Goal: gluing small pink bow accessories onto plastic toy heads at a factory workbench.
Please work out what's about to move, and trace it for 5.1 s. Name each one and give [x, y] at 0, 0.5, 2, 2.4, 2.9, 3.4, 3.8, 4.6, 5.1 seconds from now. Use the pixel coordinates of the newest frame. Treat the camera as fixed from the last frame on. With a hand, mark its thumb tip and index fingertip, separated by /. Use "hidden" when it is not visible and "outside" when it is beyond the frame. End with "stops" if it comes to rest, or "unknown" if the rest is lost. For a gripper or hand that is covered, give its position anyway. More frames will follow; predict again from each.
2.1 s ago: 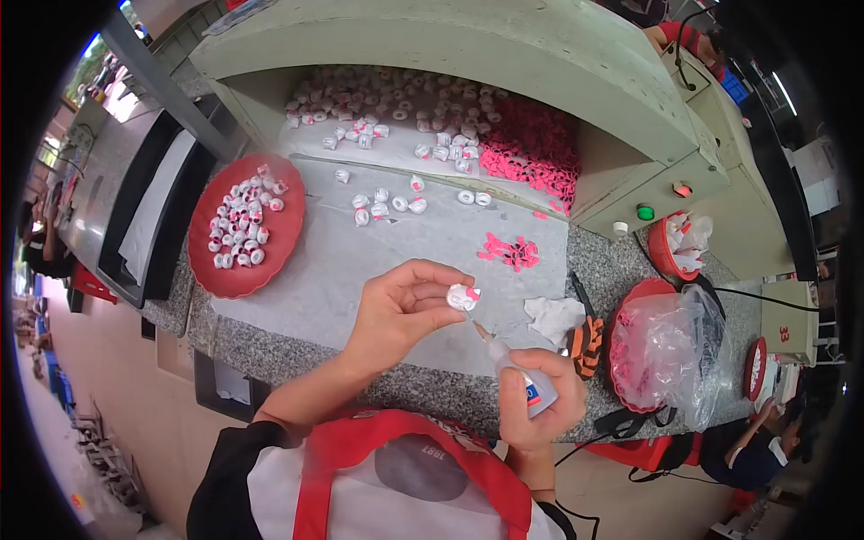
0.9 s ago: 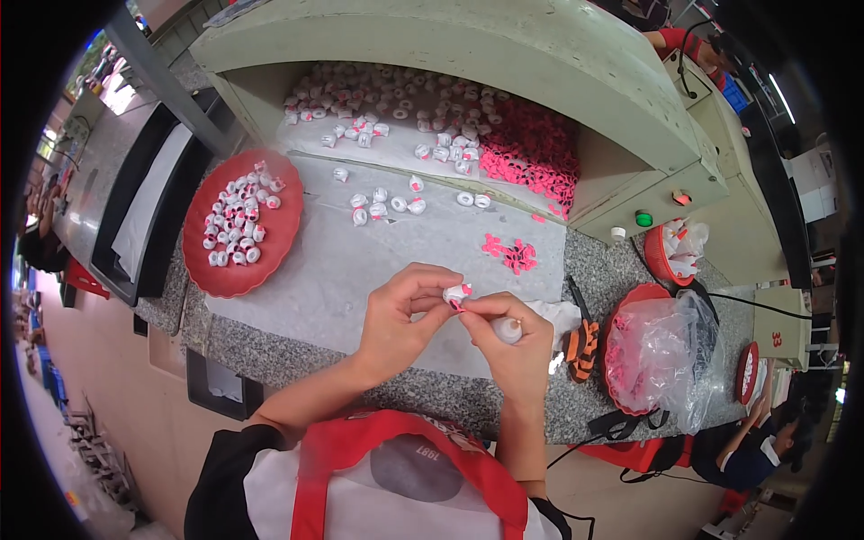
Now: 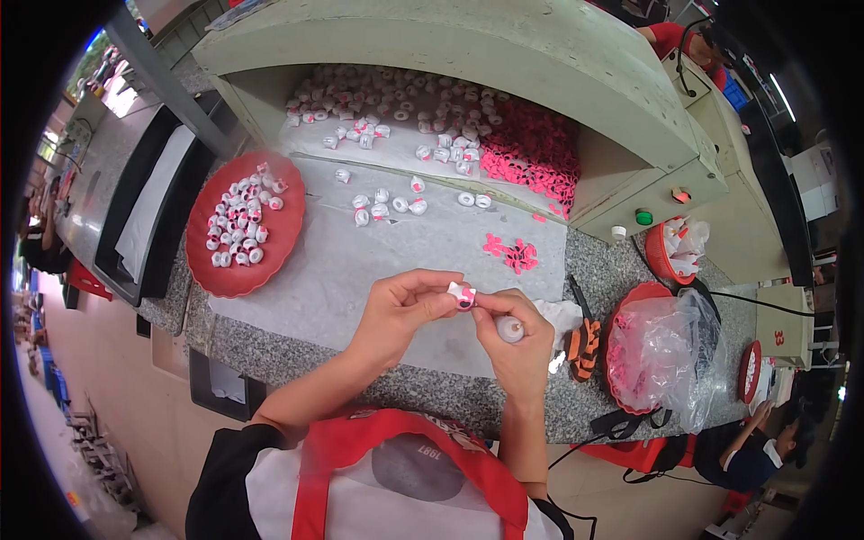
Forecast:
glue bottle: [509, 328] [556, 345] [579, 361] [525, 353] [487, 323] [521, 324] [528, 387] stops
white toy head: [462, 294] [469, 311] [490, 313] [485, 321] hidden hidden hidden hidden hidden
white toy head: [362, 217] [362, 217] [362, 217] [362, 217] [362, 217] [448, 286] [469, 305] stops
pink and black accessory: [464, 301] [468, 317] [492, 320] [489, 319] hidden hidden hidden hidden hidden
left hand: [449, 298]/[458, 277] [451, 310]/[468, 290] [470, 312]/[484, 294] [463, 321]/[476, 303] [288, 219]/[286, 202] [435, 283]/[456, 260] [462, 321]/[472, 285] [459, 323]/[466, 288] [455, 322]/[465, 289]
right hand: [475, 315]/[479, 298] [536, 325]/[553, 318] [561, 342]/[573, 328] [480, 339]/[498, 314] [453, 316]/[468, 298] [503, 329]/[532, 302] [511, 387]/[533, 366] [497, 381]/[522, 362] [503, 380]/[526, 361]

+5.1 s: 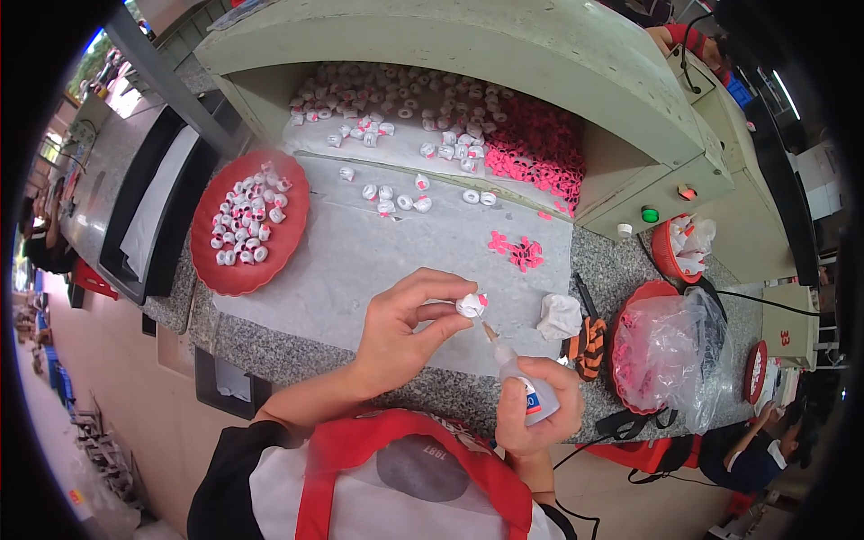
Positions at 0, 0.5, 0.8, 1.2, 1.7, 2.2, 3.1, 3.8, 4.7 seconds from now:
glue bottle: [527, 389] [527, 394] [532, 396] [525, 385] [528, 271] [558, 304] [522, 337] [523, 340] [528, 354]
white toy head: [471, 305] [473, 307] [471, 304] [471, 302] [458, 287] [466, 293] [462, 295] [470, 308] [470, 336]
pink and black accessory: hidden hidden hidden hidden hidden [523, 294] [465, 315] [486, 313] [478, 322]
left hand: [459, 320]/[469, 287] [460, 322]/[467, 287] [457, 320]/[465, 284] [454, 318]/[467, 283] [448, 308]/[453, 275] [456, 308]/[461, 276] [458, 313]/[465, 279] [463, 323]/[476, 294] [459, 349]/[463, 309]
right hand: [507, 379]/[530, 359] [505, 386]/[530, 365] [511, 385]/[535, 366] [508, 378]/[521, 359] [520, 274]/[531, 265] [534, 291]/[531, 287] [477, 322]/[487, 313] [479, 324]/[489, 307] [479, 343]/[497, 323]

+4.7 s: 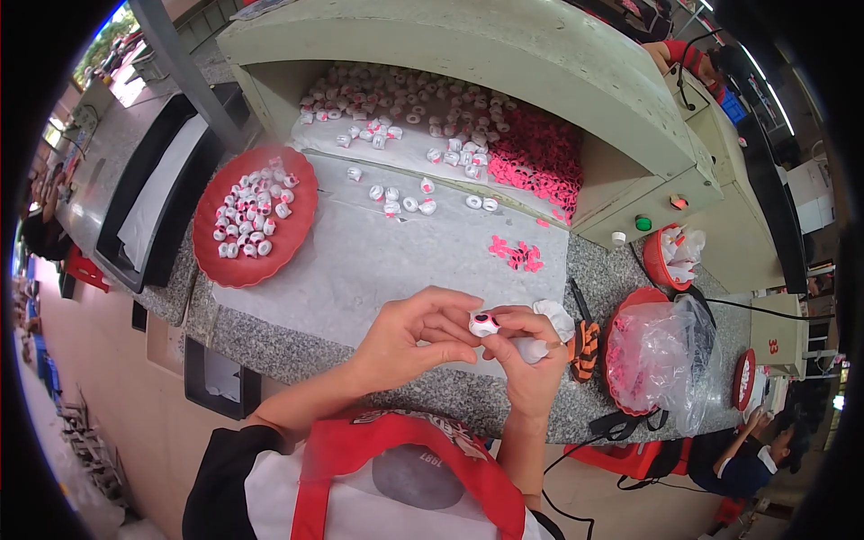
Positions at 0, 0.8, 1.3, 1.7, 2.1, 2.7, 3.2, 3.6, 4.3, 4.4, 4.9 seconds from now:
glue bottle: [531, 348] [496, 336] [495, 341] [503, 351] [548, 329] [522, 336] [531, 362] [538, 386] [538, 384] [505, 379] [470, 403]
white toy head: [483, 324] [447, 324] [449, 327] [463, 333] [475, 328] [330, 236] [294, 219] stops
white tissue: [555, 317] [555, 317] [555, 317] [555, 317] [540, 313] [488, 313] [513, 317] [540, 332] [577, 356] stops
orange and black striped cloth: [585, 350] [585, 350] [585, 350] [585, 350] [585, 350] [585, 350] [585, 350] [585, 350] [585, 350] [585, 350] [602, 345]
left hand: [465, 342]/[470, 304] [453, 346]/[450, 320] [440, 338]/[431, 304] [460, 356]/[462, 318] [475, 345]/[478, 320] [342, 252]/[339, 226] [496, 333]/[506, 326] [524, 318]/[529, 319] [547, 367]/[551, 351] [517, 347]/[528, 339] [499, 366]/[505, 385]
right hand: [483, 338]/[501, 319] [462, 325]/[470, 312] [451, 336]/[455, 324] [475, 340]/[482, 330] [545, 330]/[554, 324] [498, 326]/[506, 323] [511, 354]/[525, 339] [521, 382]/[544, 359] [528, 371]/[558, 355] [506, 368]/[524, 354] [586, 361]/[595, 353]

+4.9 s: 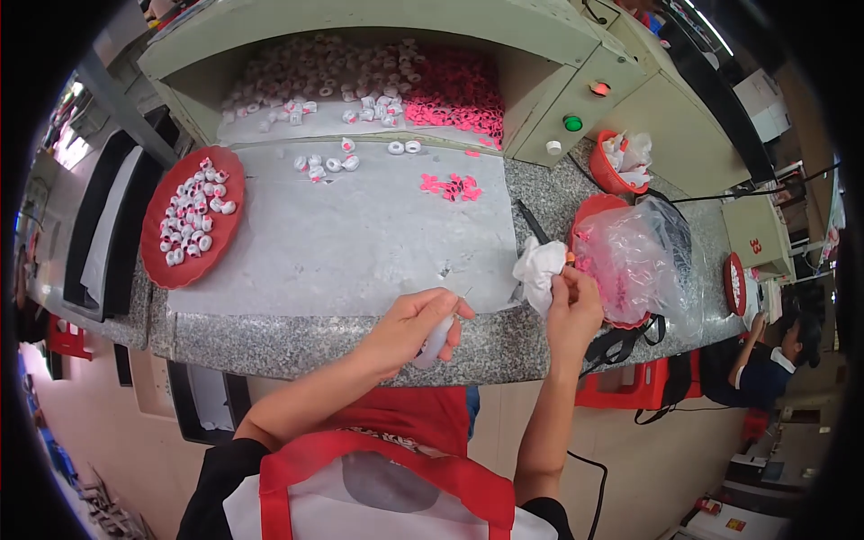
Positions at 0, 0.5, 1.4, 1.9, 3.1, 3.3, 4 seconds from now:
glue bottle: [432, 343] [436, 361] [443, 435] [443, 427] [441, 426] [441, 428] [443, 435]
white tissue: [539, 273] [479, 306] [528, 196] stops
orange and black striped cloth: [568, 259] [494, 346] [553, 214] stops
shiny metal blade: hidden hidden [557, 268] [544, 274] [440, 372] [440, 383] hidden
left hand: [451, 293]/[467, 317] [462, 321]/[466, 345] [449, 393]/[462, 405] [445, 386]/[458, 394] [448, 389]/[454, 391] [449, 390]/[454, 390] [452, 397]/[456, 400]
right hand: [556, 279]/[563, 269] [493, 315]/[494, 317] [547, 280]/[556, 276] [550, 279]/[557, 276] [471, 388]/[460, 372] [474, 390]/[461, 376] [515, 319]/[505, 301]

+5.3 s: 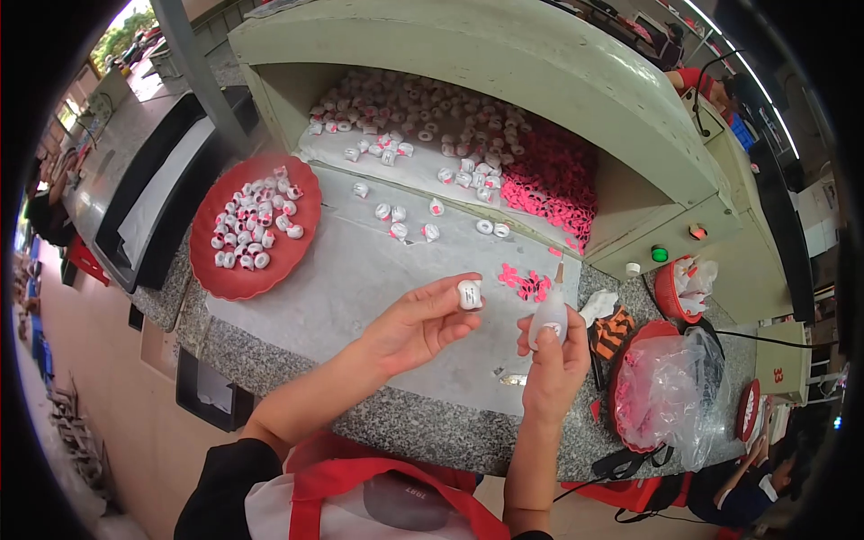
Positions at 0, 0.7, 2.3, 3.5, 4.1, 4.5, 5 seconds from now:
glue bottle: [548, 320] [547, 375] [504, 402] [510, 402] stops
white toy head: [470, 293] [455, 307] hidden [467, 321] [461, 314] stops
left hand: [444, 294]/[473, 279] [460, 322]/[462, 287] unknown
right hand: [539, 324]/[552, 301] [542, 377]/[561, 348] [487, 396]/[511, 378] [497, 394]/[516, 376] stops

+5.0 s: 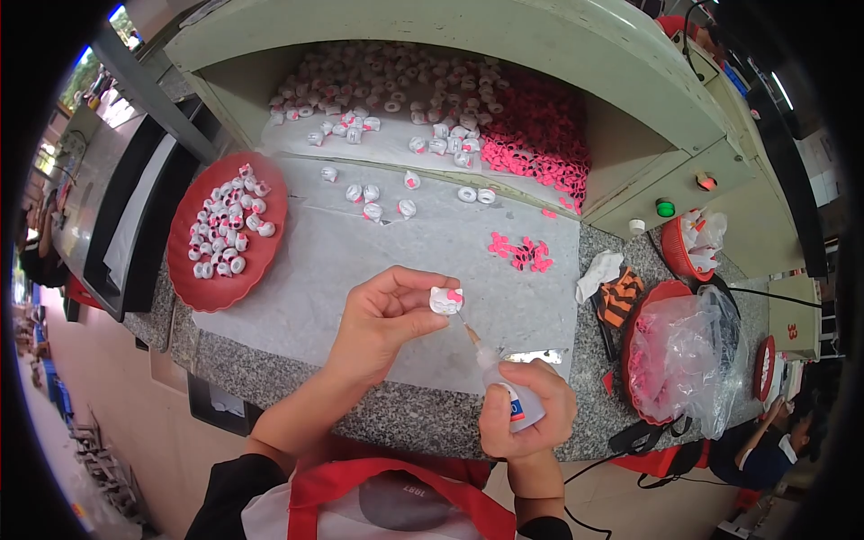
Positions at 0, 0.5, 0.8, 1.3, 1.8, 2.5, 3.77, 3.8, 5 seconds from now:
glue bottle: [510, 394] [547, 279] [549, 291] [563, 319] [536, 340] [528, 346] [505, 322] [496, 322] [520, 393]
white toy head: [445, 300] [460, 312] [457, 299] [467, 305] [472, 313] [476, 322] hidden hidden hidden
white toy head: [406, 208] [406, 208] [406, 208] [406, 208] [406, 208] [406, 208] [406, 208] [406, 208] [458, 305]
pink and black accessory: hidden hidden [520, 278] [517, 300] [478, 324] [482, 325] hidden hidden hidden
left hand: [440, 323]/[440, 279] [450, 333]/[458, 294] [450, 319]/[455, 281] [460, 325]/[464, 291] [459, 329]/[470, 301] [464, 333]/[477, 305] [315, 215]/[308, 191] [337, 208]/[331, 183] [453, 321]/[459, 286]
right hand: [493, 383]/[510, 364] [533, 276]/[541, 269] [526, 284]/[536, 280] [521, 312]/[521, 296] [490, 327]/[502, 321] [485, 337]/[493, 322] [474, 321]/[487, 303] [470, 322]/[484, 302] [500, 385]/[528, 364]

